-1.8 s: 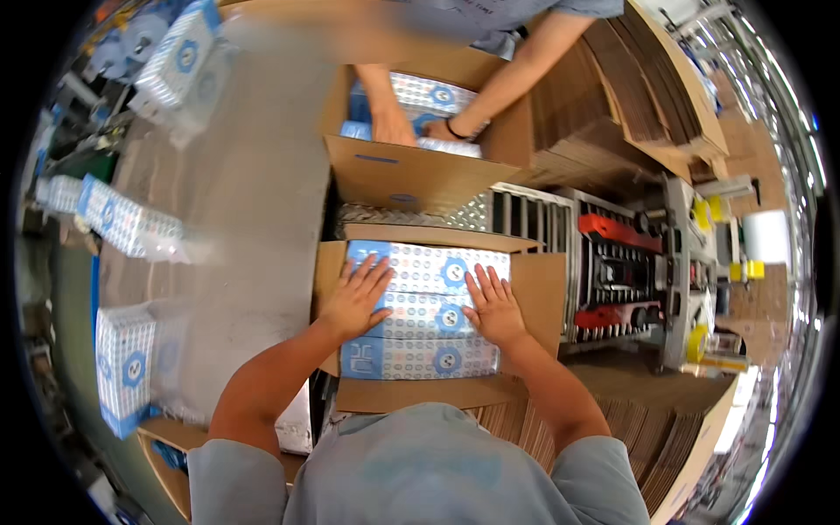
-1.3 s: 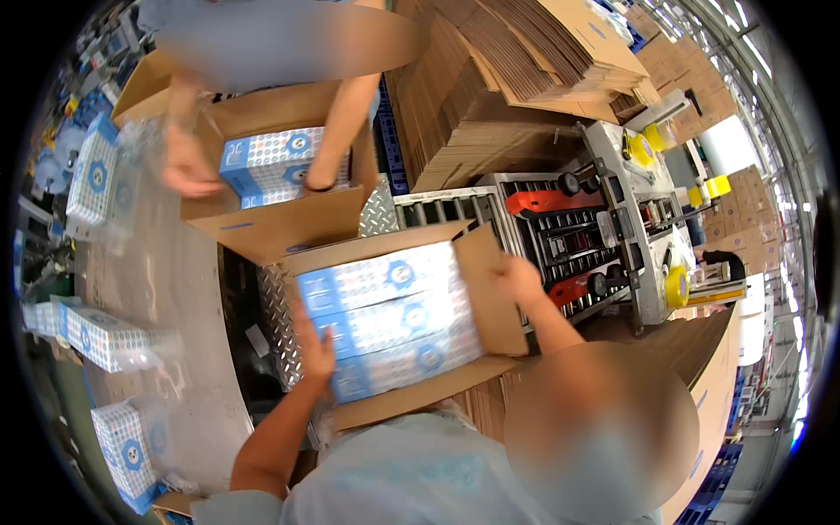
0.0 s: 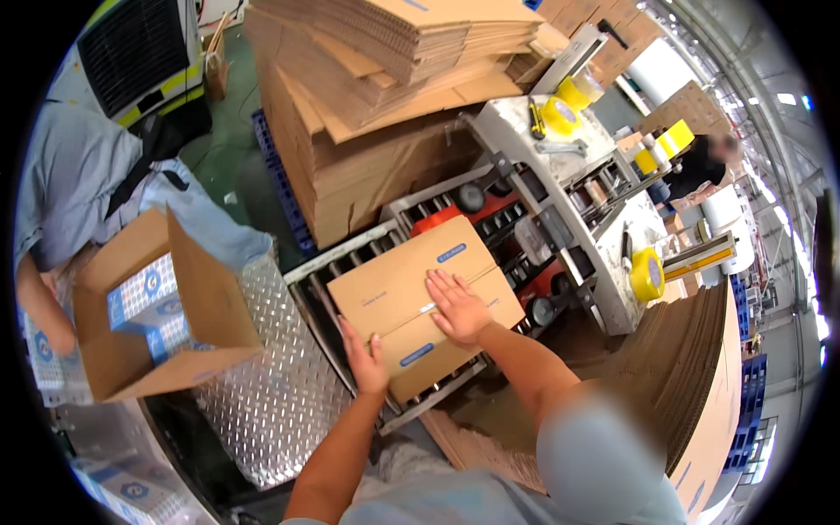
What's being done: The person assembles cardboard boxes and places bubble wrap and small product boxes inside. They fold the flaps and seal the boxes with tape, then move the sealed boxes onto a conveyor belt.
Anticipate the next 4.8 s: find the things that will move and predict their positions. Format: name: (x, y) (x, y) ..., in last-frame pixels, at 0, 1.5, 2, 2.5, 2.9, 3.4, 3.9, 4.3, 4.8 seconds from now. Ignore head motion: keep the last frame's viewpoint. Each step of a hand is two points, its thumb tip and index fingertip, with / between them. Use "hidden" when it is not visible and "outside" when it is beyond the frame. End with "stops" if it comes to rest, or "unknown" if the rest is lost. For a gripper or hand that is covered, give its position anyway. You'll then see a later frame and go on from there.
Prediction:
brown cardboard carton: hidden outside (224, 483) (279, 479) (290, 470) (291, 481) (270, 468) (275, 442) (308, 422)
left hand: (378, 337)/(343, 318) (261, 519)/(221, 490) (176, 516)/(181, 512) outside outside/(269, 509) (286, 518)/(243, 490) (189, 519)/(200, 495) (246, 489)/(205, 465) (261, 472)/(257, 473)

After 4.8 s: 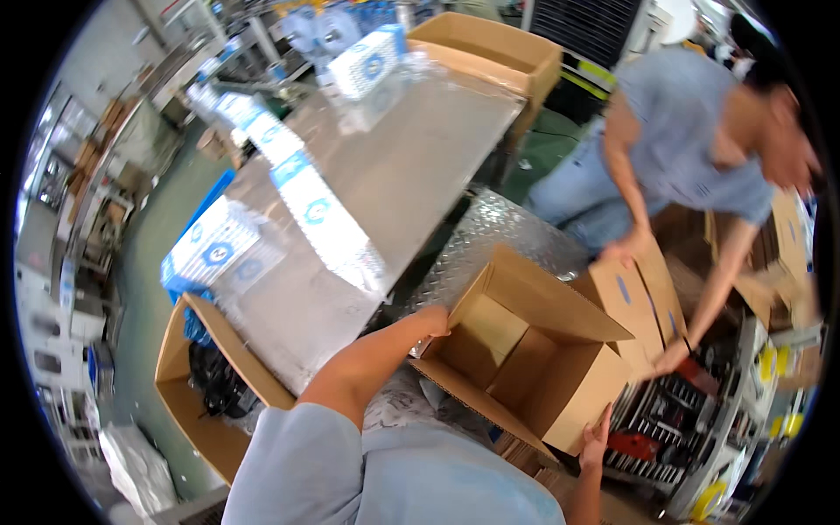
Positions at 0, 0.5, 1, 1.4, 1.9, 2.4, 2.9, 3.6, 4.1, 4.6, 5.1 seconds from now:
brown cardboard carton: (522, 354) (452, 322) (464, 314) stops
blue and white patterned pack: (325, 223) (313, 216) (316, 242) (338, 231) (468, 313) (437, 335) (414, 351) (414, 351) hidden hidden hidden
blue and white patterned pack: (269, 138) (269, 138) (275, 161) (300, 163) (477, 165) (468, 298) (466, 335) (365, 306) hidden hidden hidden
blue and white patterned pack: hidden (214, 123) (214, 123) (214, 123) (214, 123) (214, 123) (306, 216) (296, 237) (392, 279) (464, 369) (454, 354)
blue and white patterned pack: hidden hidden hidden (202, 123) (202, 123) (202, 123) (202, 123) (282, 136) (391, 130) (517, 283) (499, 324)
left hand: (449, 336)/(437, 332) (328, 202)/(339, 188) (343, 238)/(351, 227) (388, 281)/(391, 262) (515, 346)/(531, 332) (460, 322)/(469, 310) (339, 246)/(355, 227) (354, 251)/(357, 228) (483, 311)/(493, 291) (502, 348)/(501, 341) (387, 304)/(390, 295)
right hand: (585, 429)/(610, 401) (449, 291)/(468, 294) (296, 167)/(295, 126) (354, 189)/(361, 138) (534, 239)/(566, 189) (523, 331)/(526, 321) (473, 338)/(473, 332) (312, 137)/(334, 114) (477, 192)/(511, 122) (572, 355)/(590, 305) (517, 331)/(509, 303)

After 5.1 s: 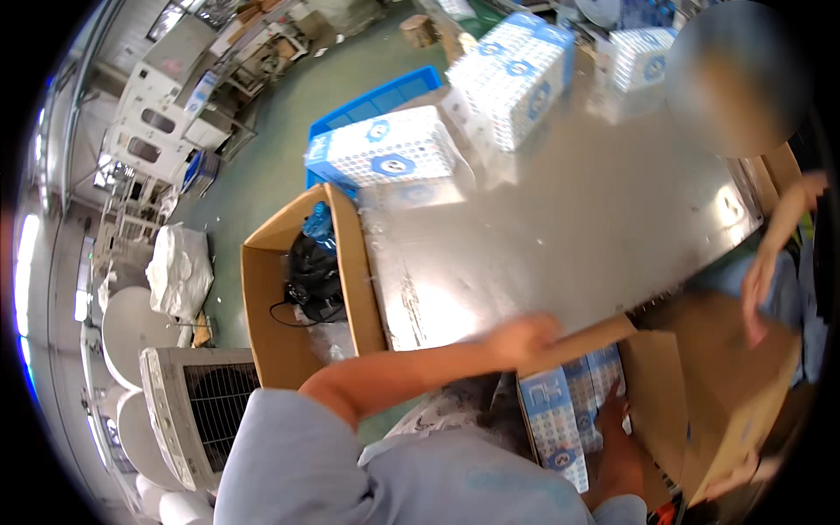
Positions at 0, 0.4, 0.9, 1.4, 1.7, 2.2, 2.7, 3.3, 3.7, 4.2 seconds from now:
brown cardboard carton: (597, 407) (597, 407) (597, 407) (597, 407) (597, 407) (597, 407) (597, 407) (597, 407) (597, 407) (609, 426)
blue and white patterned pack: (488, 63) (488, 63) (488, 63) (488, 63) (516, 60) (558, 257) (568, 288) (584, 403) (584, 409) (587, 421)
blue and white patterned pack: (528, 92) (528, 92) (528, 92) (528, 92) (549, 83) (598, 187) (692, 296) (657, 421) (630, 404) (634, 406)
left hand: (549, 344)/(556, 333) (382, 285)/(380, 271) (439, 289)/(442, 280) (607, 200)/(609, 189) (524, 94)/(507, 89) (565, 285)/(606, 265) (588, 376)/(626, 365) (591, 394)/(609, 392) (585, 385)/(617, 364) (595, 379)/(621, 353)
right hand: (603, 411)/(618, 383) (470, 300)/(471, 286) (496, 263)/(500, 246) (630, 379)/(632, 371) (573, 116)/(600, 119) (600, 238)/(639, 189) (685, 363)/(750, 328) (635, 466)/(681, 450) (606, 412)/(634, 391) (610, 505)/(613, 505)

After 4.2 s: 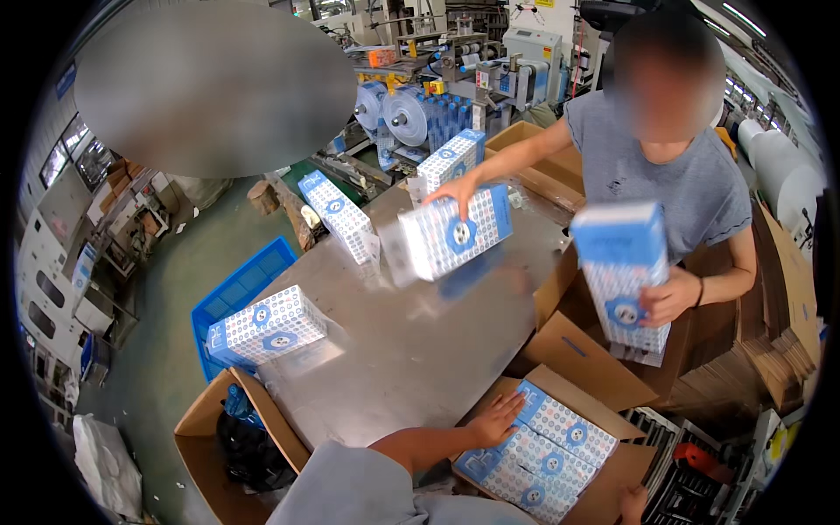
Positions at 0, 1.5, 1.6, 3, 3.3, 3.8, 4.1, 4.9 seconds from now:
brown cardboard carton: (551, 446) (676, 475) (677, 476) hidden hidden hidden hidden hidden
brown cardboard carton: hidden hidden hidden hidden (641, 471) (647, 469) (637, 478) (627, 501)
left hand: (517, 428)/(524, 400) (621, 465)/(619, 451) (625, 466)/(622, 452) (548, 480)/(575, 440) (518, 420)/(522, 407) (555, 395)/(523, 395) (506, 372)/(474, 383) (552, 492)/(580, 478)
right hand: (625, 489)/(628, 487) (654, 482)/(672, 467) (658, 484)/(675, 468) unknown

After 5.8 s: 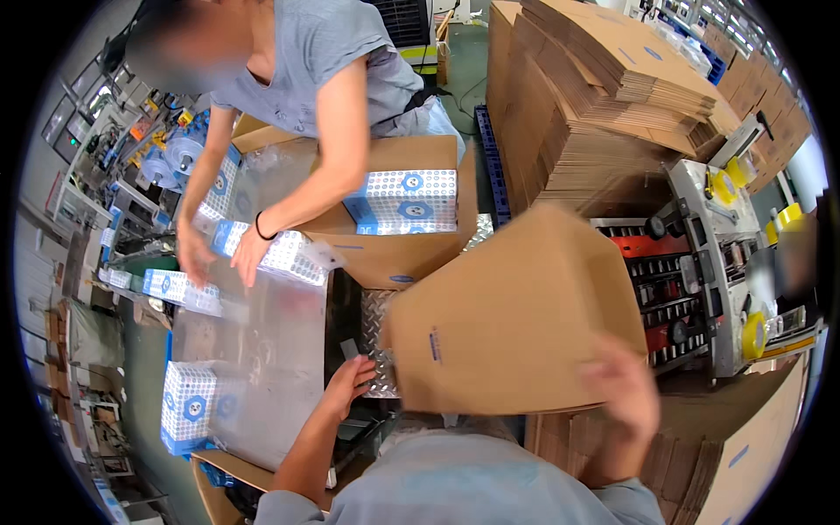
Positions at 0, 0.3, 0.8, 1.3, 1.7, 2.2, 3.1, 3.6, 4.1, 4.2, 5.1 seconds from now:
brown cardboard carton: (512, 322) (507, 345) (518, 357) (437, 340) (405, 354) stops
blue and white patterned pack: (189, 407) (189, 407) (189, 407) (189, 407) (190, 406) (172, 399) (179, 402) stops
blue and white patterned pack: hidden hidden hidden (133, 308) (133, 308) (170, 317) (205, 365) (385, 336) (419, 395) (427, 389) (436, 389)
small clear plastic piece: hidden hidden hidden hidden hidden hidden (205, 402) (278, 343) hidden hidden hidden
left hand: (357, 357)/(364, 357) (420, 354)/(396, 318) (436, 387)/(434, 380) (247, 385)/(247, 381) (200, 419)/(171, 401) (193, 411)/(171, 404) (210, 411)/(194, 395) (270, 345)/(269, 343) (406, 376)/(409, 369) (422, 373)/(425, 366) (434, 383)/(437, 381)
right hand: (587, 373)/(576, 348) (497, 355)/(493, 334) (614, 338)/(618, 304) (523, 339)/(525, 316) (406, 348)/(420, 345) (190, 296)/(172, 278) (288, 337)/(252, 299) (456, 342)/(433, 308) (442, 393)/(432, 375) (436, 362)/(430, 360) (330, 337)/(336, 329)

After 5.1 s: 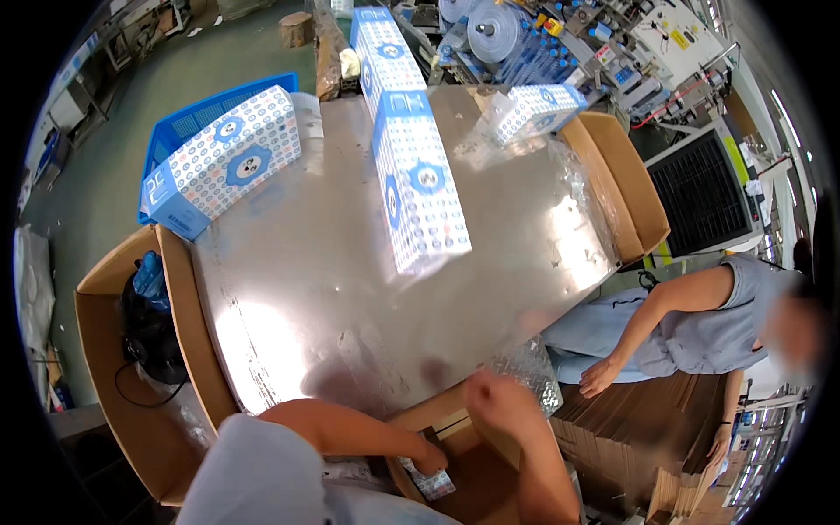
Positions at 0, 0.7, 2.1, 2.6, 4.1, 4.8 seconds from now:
blue and white patterned pack: (428, 475) (419, 452) hidden hidden hidden hidden
blue and white patterned pack: (420, 184) (430, 323) (494, 449) (430, 440) hidden hidden
blue and white patterned pack: (387, 59) (422, 114) (429, 473) hidden hidden hidden
blue and white patterned pack: hidden (409, 132) (409, 132) (409, 132) (527, 434) (457, 491)
left hand: (429, 467)/(428, 465) (426, 156)/(464, 123) (427, 433)/(438, 426) (143, 333)/(139, 323) (181, 359)/(188, 341) (453, 425)/(459, 414)
right hand: (464, 394)/(471, 391) (429, 349)/(456, 286) (503, 486)/(525, 462) (452, 425)/(467, 391) (529, 478)/(589, 426) (446, 474)/(441, 447)

